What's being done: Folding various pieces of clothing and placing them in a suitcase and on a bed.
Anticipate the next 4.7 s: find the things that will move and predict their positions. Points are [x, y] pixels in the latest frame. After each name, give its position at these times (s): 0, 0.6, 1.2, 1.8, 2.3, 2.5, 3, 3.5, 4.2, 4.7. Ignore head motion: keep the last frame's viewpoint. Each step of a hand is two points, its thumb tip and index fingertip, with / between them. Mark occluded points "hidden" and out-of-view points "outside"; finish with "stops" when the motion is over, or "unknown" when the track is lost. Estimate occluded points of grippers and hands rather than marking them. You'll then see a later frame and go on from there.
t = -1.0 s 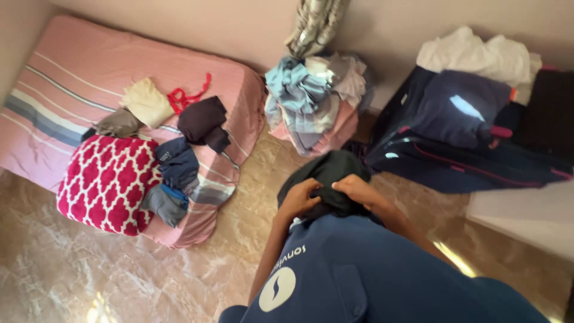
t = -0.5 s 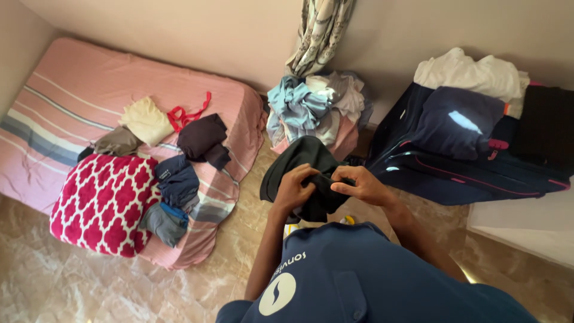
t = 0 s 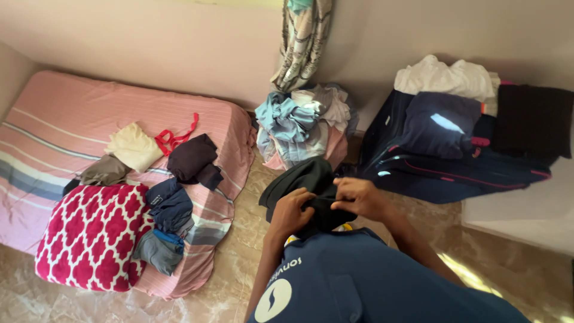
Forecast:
dark green trousers: [307, 190] [299, 195] [299, 192] [302, 189] [297, 189] [299, 190] [316, 178] [310, 194] [305, 185] [303, 189]
left hand: [310, 207]/[314, 197] [307, 213]/[315, 204] [302, 213]/[309, 204] [296, 212]/[302, 202] [288, 208]/[293, 197] [286, 207]/[292, 196] [289, 201]/[297, 187] [316, 198]/[322, 193] [322, 200]/[327, 198] [320, 202]/[325, 199]
right hand: [333, 207]/[341, 200] [326, 213]/[327, 212] [335, 206]/[337, 208] [349, 194]/[353, 195] [351, 191]/[353, 187] [345, 194]/[342, 190] [328, 200]/[320, 192] [334, 225]/[324, 218] [313, 220]/[314, 215] [318, 224]/[317, 219]

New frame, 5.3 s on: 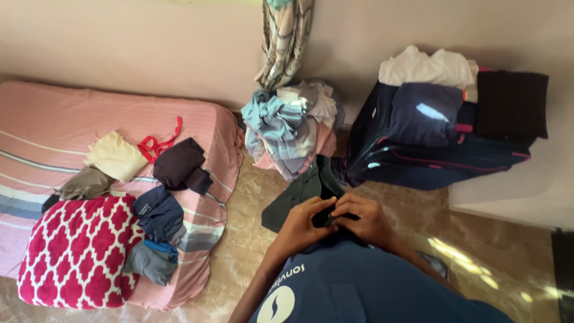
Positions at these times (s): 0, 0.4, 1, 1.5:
dark green trousers: [305, 190] [307, 186] [324, 197] [308, 184]
left hand: [335, 231]/[334, 199] [335, 226]/[336, 198] [316, 237]/[325, 212] [295, 223]/[298, 199]
right hand: [337, 220]/[337, 214] [336, 216]/[337, 213] [349, 213]/[350, 202] [346, 230]/[365, 219]

